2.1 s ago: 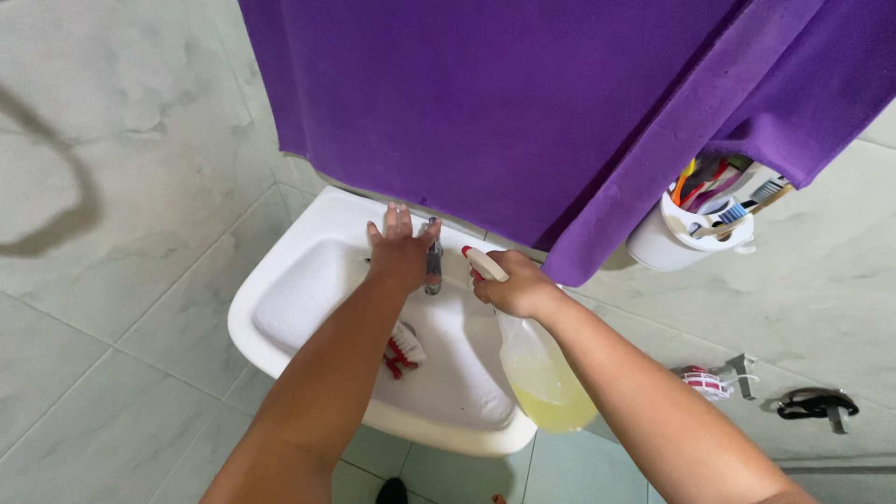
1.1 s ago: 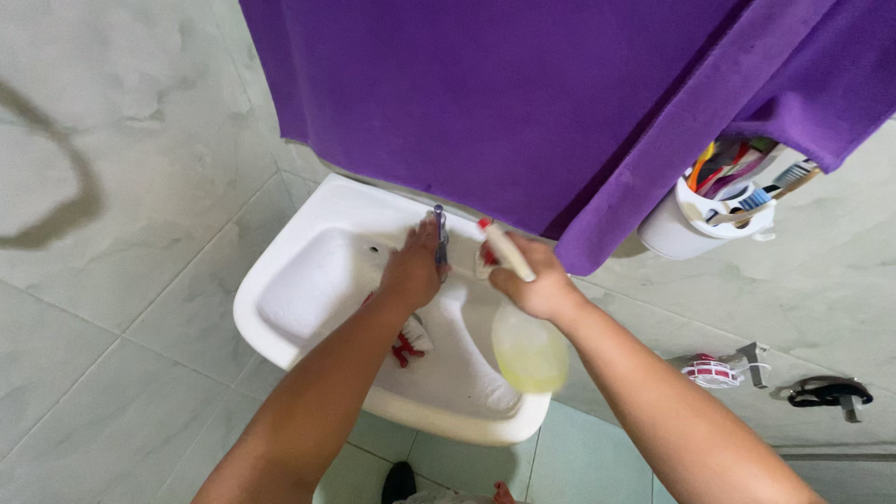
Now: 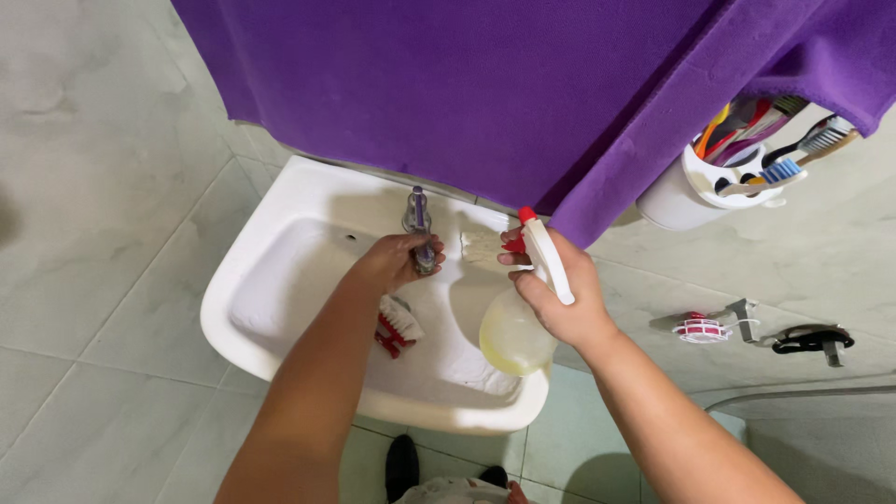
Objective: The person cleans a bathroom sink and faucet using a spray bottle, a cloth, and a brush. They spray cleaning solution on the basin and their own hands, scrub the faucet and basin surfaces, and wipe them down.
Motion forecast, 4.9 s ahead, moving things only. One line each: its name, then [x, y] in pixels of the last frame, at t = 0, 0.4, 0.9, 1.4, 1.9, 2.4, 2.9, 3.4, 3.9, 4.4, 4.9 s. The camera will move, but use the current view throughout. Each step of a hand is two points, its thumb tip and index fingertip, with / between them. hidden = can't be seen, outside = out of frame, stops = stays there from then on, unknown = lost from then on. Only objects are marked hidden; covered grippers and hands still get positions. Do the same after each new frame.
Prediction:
spray bottle with yellow liquid and red nozzle: [522, 308] [523, 315] [527, 317] [523, 316] [523, 317] [524, 323] [583, 339] [697, 384] [635, 380] [612, 409] [616, 449]
left hand: [423, 234]/[435, 241] [417, 234]/[431, 243] [428, 238]/[426, 246] [437, 255]/[421, 263] [443, 253]/[429, 239] [426, 232]/[413, 229] [520, 291]/[496, 235] [599, 326]/[593, 276] [597, 348]/[580, 287] [593, 370]/[592, 314] [555, 378]/[579, 330]
right hand: [525, 278]/[513, 235] [522, 281]/[512, 240] [526, 282]/[513, 240] [521, 282]/[507, 239] [519, 285]/[507, 243] [522, 290]/[508, 252] [580, 313]/[577, 271] [678, 370]/[674, 333] [624, 369]/[625, 344] [609, 398]/[611, 354] [614, 424]/[606, 390]

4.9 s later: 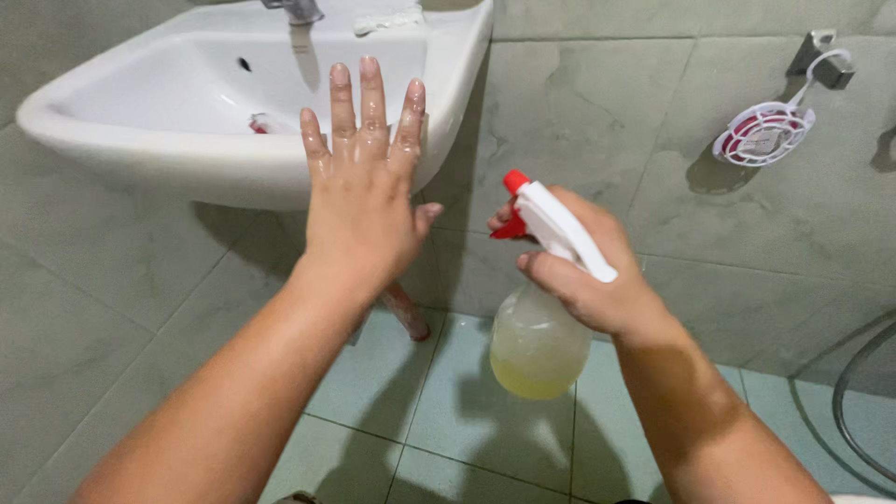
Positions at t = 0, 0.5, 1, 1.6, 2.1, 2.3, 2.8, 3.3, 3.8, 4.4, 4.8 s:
spray bottle with yellow liquid and red nozzle: [543, 308] [523, 382] [546, 402] [563, 388] [493, 464] [454, 451] outside outside [810, 475] hidden hidden
red scrub brush with white bristles: [265, 125] hidden hidden hidden hidden hidden hidden [424, 285] [334, 225] stops
left hand: [438, 214]/[412, 86] [423, 207]/[434, 99] [416, 203]/[429, 112] [396, 189]/[419, 118] [404, 209]/[371, 113] [328, 196]/[281, 110] [226, 115]/[227, 145] [385, 342]/[380, 322] [624, 260]/[670, 192] unknown
right hand: [533, 263]/[508, 206] [517, 285]/[496, 242] [547, 269]/[530, 233] [559, 244]/[554, 218] [452, 306]/[439, 275] [415, 304]/[406, 278] [271, 353]/[234, 272] [206, 132]/outside [712, 237]/[805, 119] unknown

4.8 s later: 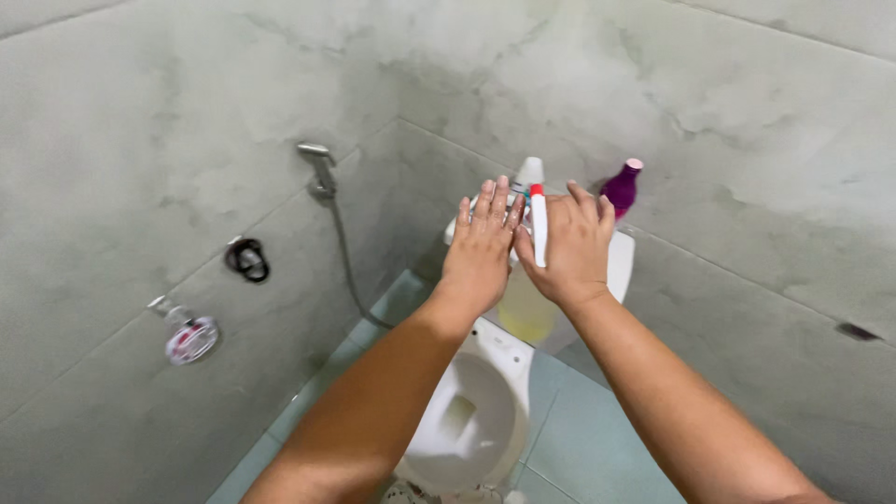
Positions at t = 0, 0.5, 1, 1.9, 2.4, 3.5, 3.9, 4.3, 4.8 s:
spray bottle with yellow liquid and red nozzle: [529, 284] [561, 232] [598, 215] [573, 212] [499, 184] hidden hidden hidden hidden
left hand: [503, 254]/[518, 195] [534, 250]/[544, 185] [528, 250]/[535, 190] [514, 247]/[521, 187] [353, 212]/[338, 152] outside outside outside outside
right hand: [520, 233]/[540, 196] [558, 194]/[585, 173] [603, 176]/[631, 158] [574, 192]/[612, 164] [365, 200]/[370, 145] outside outside outside outside

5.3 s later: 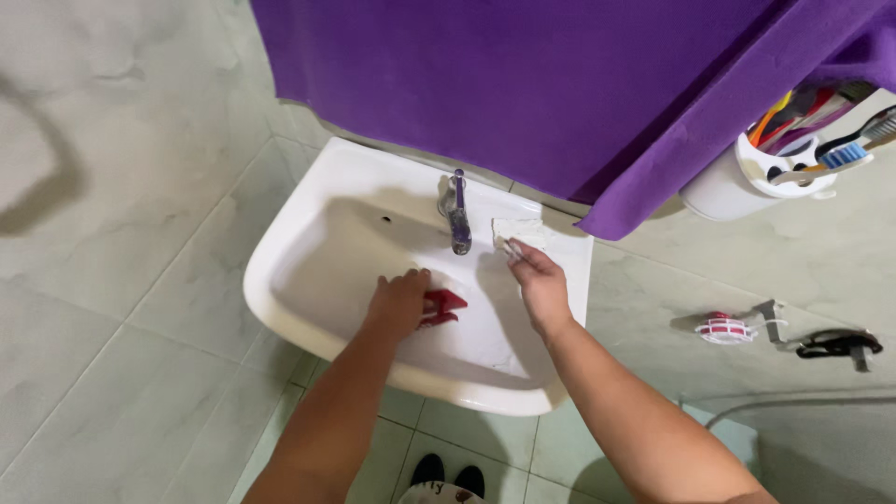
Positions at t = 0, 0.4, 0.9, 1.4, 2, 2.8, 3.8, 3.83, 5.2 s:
red scrub brush with white bristles: [434, 304] [405, 274] [388, 288] [386, 274] stops
left hand: [427, 299]/[422, 289] [395, 268]/[390, 258] [400, 292]/[406, 270] [425, 261]/[447, 225] [427, 260]/[454, 228] [432, 198]/[441, 196] [448, 200]/[457, 200] [449, 208]/[451, 198] [467, 232]/[471, 232]
right hand: [511, 262]/[510, 241] [456, 264]/[454, 209] [448, 281]/[446, 229] [457, 274]/[458, 233] [492, 182]/[453, 200] [468, 153]/[454, 196] [433, 261]/[443, 224] [437, 264]/[446, 228] [449, 266]/[460, 266]

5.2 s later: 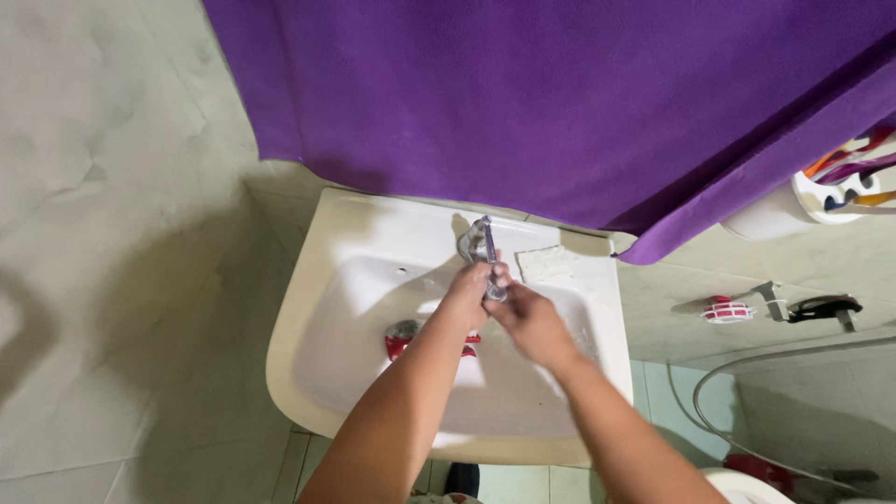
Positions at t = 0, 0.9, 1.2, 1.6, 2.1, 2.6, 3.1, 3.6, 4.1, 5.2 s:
red scrub brush with white bristles: [431, 344] [431, 344] [431, 344] [431, 344] [431, 344] [431, 344] [431, 344] [458, 331] [459, 362] [487, 239]
left hand: [496, 258]/[501, 257] [493, 328]/[489, 311] [465, 309]/[466, 306] [467, 293]/[472, 295] [492, 264]/[491, 277] [491, 258]/[499, 260] [494, 263]/[497, 272] [496, 265]/[501, 274] [493, 222]/[498, 242] [478, 261]/[482, 268]
right hand: [495, 307]/[502, 301] [468, 288]/[478, 256] [476, 267]/[472, 258] [490, 271]/[481, 273] [470, 285]/[471, 297] [485, 282]/[480, 302] [480, 331]/[496, 327] [448, 384]/[446, 348] [467, 386]/[467, 369] [491, 227]/[516, 228]

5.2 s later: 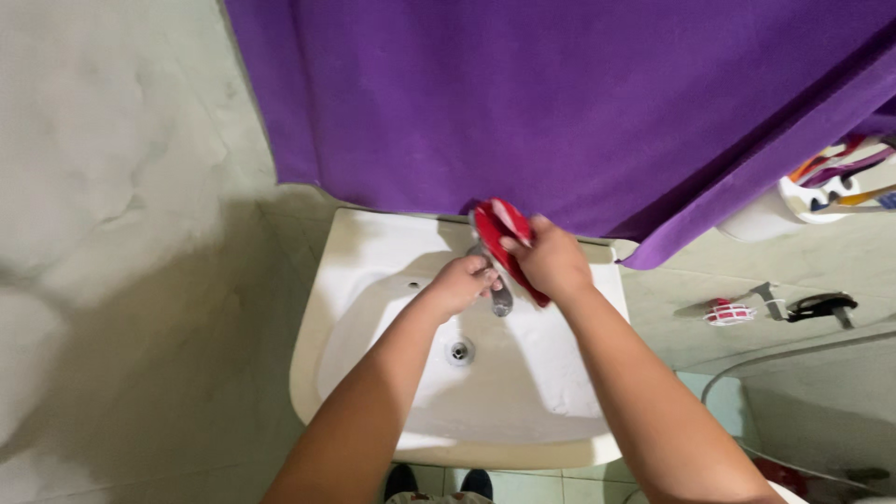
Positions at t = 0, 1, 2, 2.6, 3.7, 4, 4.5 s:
red scrub brush with white bristles: [508, 252] [536, 301] [524, 285] [530, 316] [536, 303] [570, 327] [469, 276]
left hand: [493, 273]/[497, 279] [488, 253]/[488, 251] [503, 247]/[494, 230] [499, 236]/[498, 233] [499, 235]/[492, 229] [494, 239]/[484, 230] [455, 253]/[436, 252]
right hand: [506, 240]/[530, 239] [538, 284]/[538, 292] [521, 268]/[527, 283] [526, 296]/[536, 303] [522, 282]/[533, 290] [547, 304]/[556, 304] [471, 285]/[458, 265]

